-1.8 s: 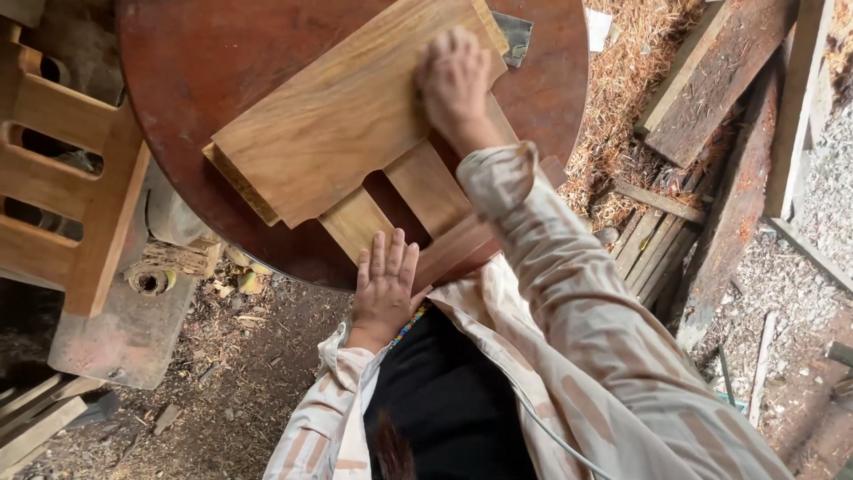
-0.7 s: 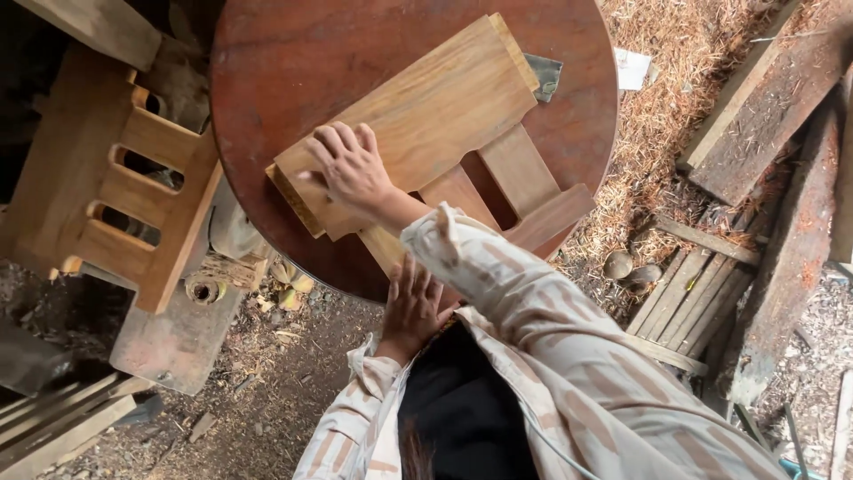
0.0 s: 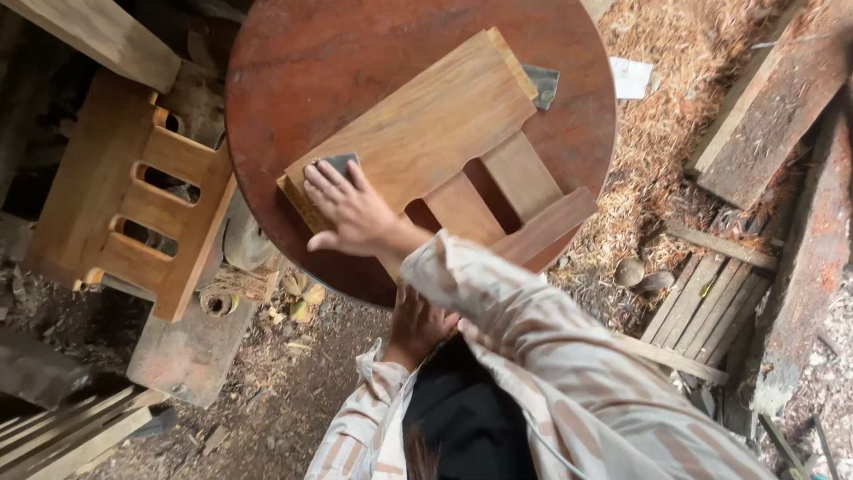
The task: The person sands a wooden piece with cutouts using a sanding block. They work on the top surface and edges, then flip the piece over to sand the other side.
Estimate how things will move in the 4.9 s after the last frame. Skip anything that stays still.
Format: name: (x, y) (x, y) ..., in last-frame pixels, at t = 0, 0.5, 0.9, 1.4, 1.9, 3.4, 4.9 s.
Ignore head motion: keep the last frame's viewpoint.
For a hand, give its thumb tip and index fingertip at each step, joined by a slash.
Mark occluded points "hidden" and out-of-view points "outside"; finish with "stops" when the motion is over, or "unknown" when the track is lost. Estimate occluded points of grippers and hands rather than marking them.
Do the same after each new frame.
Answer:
flat gray sanding pad: (333, 172) (330, 169) (354, 174) (473, 98) (471, 107) (455, 74) (446, 56)
left hand: (463, 311)/(440, 293) (470, 314)/(439, 292) (463, 317)/(445, 289) (486, 224)/(458, 184) (528, 136)/(497, 96) (511, 97)/(488, 62) (489, 77)/(471, 49)
right hand: (305, 247)/(302, 181) (308, 236)/(297, 185) (317, 252)/(316, 187) (479, 153)/(486, 98) (614, 53)/(637, 39) (613, 19)/(605, 35) (568, 140)/(562, 112)

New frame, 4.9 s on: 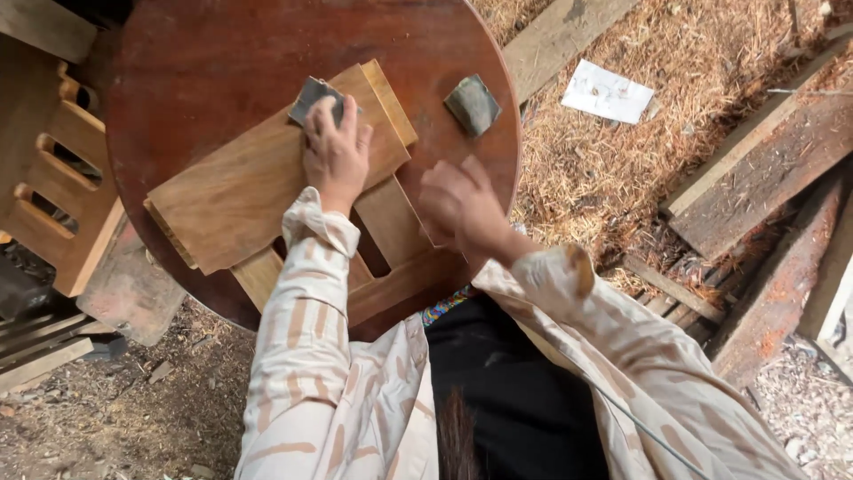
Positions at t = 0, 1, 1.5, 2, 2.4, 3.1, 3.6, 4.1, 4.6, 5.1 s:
flat gray sanding pad: (319, 104) (341, 85) (357, 108) (348, 91) (329, 74) (329, 119) (343, 147) (364, 152) (357, 157) (353, 165)
left hand: (368, 131)/(349, 100) (383, 130)/(363, 84) (403, 157)/(387, 111) (397, 136)/(378, 88) (387, 101)/(345, 59) (402, 149)/(354, 109) (422, 181)/(373, 139) (434, 194)/(389, 147) (431, 188)/(382, 149) (426, 192)/(375, 160)
right hand: (421, 221)/(417, 193) (424, 285)/(414, 248) (421, 286)/(413, 248) (421, 292)/(413, 251) (420, 294)/(413, 251) (423, 291)/(415, 255) stops

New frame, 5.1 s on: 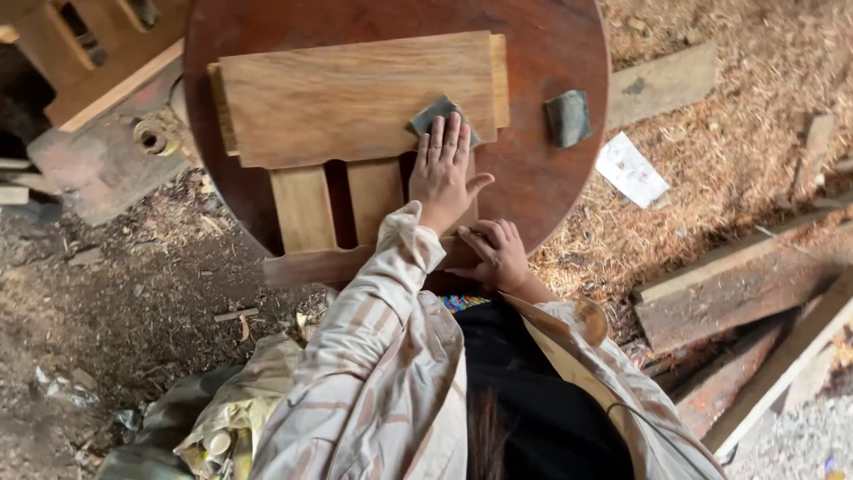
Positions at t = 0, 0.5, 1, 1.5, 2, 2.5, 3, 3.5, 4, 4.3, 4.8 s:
flat gray sanding pad: (443, 121) (440, 97) (484, 98) (443, 95) (347, 113) (282, 108) (243, 72) (310, 38) (315, 57) (381, 101) (393, 105)
left hand: (498, 176)/(466, 125) (496, 151)/(464, 98) (523, 166)/(509, 107) (486, 164)/(472, 105) (404, 160)/(386, 114) (355, 130)/(308, 95) (324, 91)/(258, 57) (388, 80)/(347, 33) (383, 96)/(349, 54) (446, 162)/(416, 111) (457, 159)/(425, 111)

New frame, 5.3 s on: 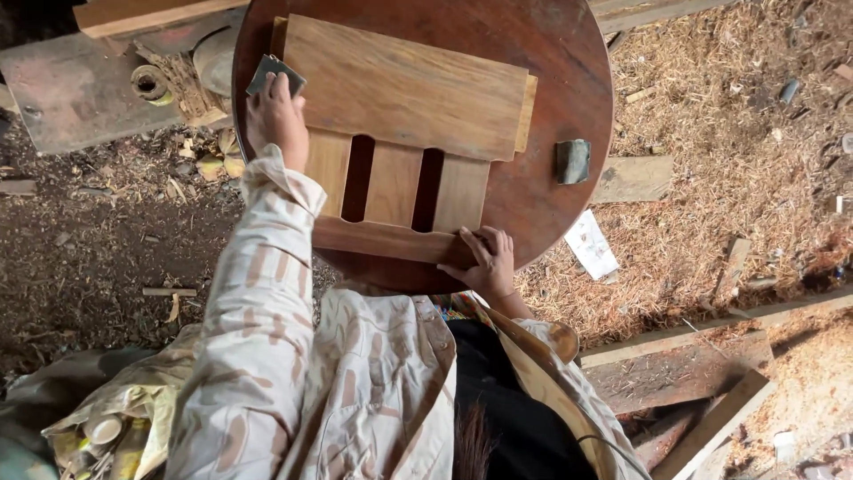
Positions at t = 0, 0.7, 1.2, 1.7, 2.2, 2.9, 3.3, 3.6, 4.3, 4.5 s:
flat gray sanding pad: (275, 79) (190, 204) (129, 207) (58, 186) (77, 172) (107, 167) (118, 176) (210, 130) (389, 116) (510, 117)
left hand: (298, 99)/(284, 75) (166, 221)/(183, 228) (101, 230)/(115, 240) (15, 199)/(36, 211) (40, 176)/(55, 199) (71, 176)/(85, 195) (84, 186)/(106, 196) (188, 131)/(199, 140) (330, 61)/(326, 15) (286, 35)/(261, 1)
right hand: (439, 265)/(462, 230) (441, 253)/(475, 209) (393, 265)/(432, 217) (193, 294)/(205, 232) (275, 204)/(315, 162) (206, 131)/(197, 76) (351, 43)/(404, 15) (209, 105)/(226, 58) (346, 137)/(355, 107) (467, 110)/(474, 95)

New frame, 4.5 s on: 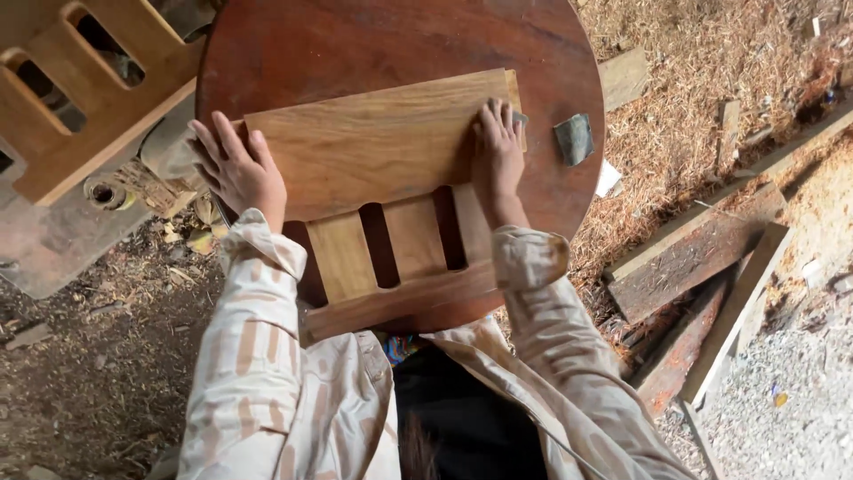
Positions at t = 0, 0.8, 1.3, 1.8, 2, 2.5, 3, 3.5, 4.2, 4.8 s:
flat gray sanding pad: (508, 121) (357, 107) (341, 95) (378, 115) (490, 97) (492, 86) (367, 136) (399, 161) (420, 181) (474, 142)
left hand: (259, 135)/(220, 113) (231, 138)/(212, 113) (223, 140)/(207, 114) stops
right hand: (462, 129)/(463, 112) (369, 145)/(354, 116) (321, 155)/(320, 111) (362, 140)/(359, 123) (459, 103)/(464, 85) (474, 87)/(477, 71) (357, 155)/(353, 130) (385, 176)/(390, 164) (395, 198)/(391, 181) (448, 145)/(448, 130)

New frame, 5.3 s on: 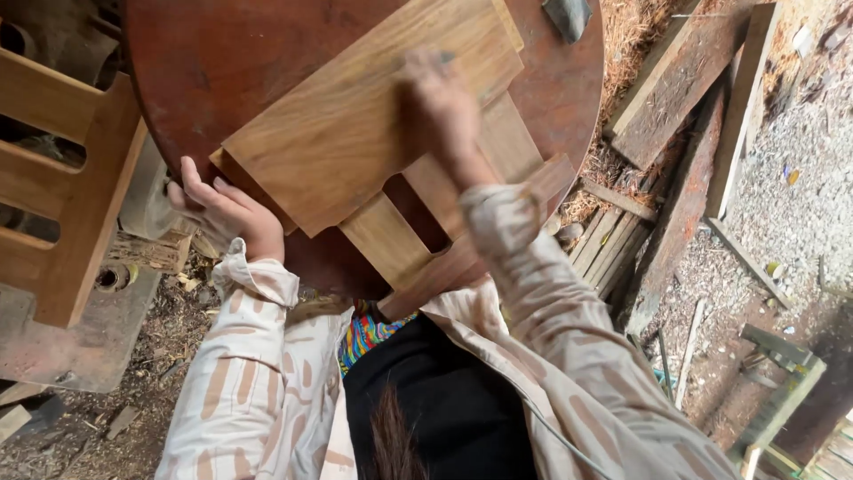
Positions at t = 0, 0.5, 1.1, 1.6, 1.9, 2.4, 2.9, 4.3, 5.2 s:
slotted wooden panel: (403, 147) (399, 151) (396, 150) (397, 152) (401, 154) (410, 154) (409, 154) (423, 151) (432, 149)
flat gray sanding pad: (435, 63) (491, 59) (457, 34) (495, 29) (367, 122) (375, 143) (380, 144) (507, 111) (660, 149)
left hand: (214, 185)/(188, 161) (212, 187)/(185, 164) (212, 189)/(184, 166) (216, 189)/(188, 168) (215, 189)/(186, 167) (217, 184)/(190, 162) (219, 180)/(195, 157) (289, 213)/(259, 200) (532, 216)/(515, 173)
right hand: (415, 88)/(401, 70) (455, 73)/(455, 59) (408, 56)/(410, 29) (457, 49)/(452, 18) (370, 152)/(354, 132) (363, 179)/(348, 165) (375, 173)/(355, 153) (495, 137)/(484, 134) (658, 145)/(658, 136)

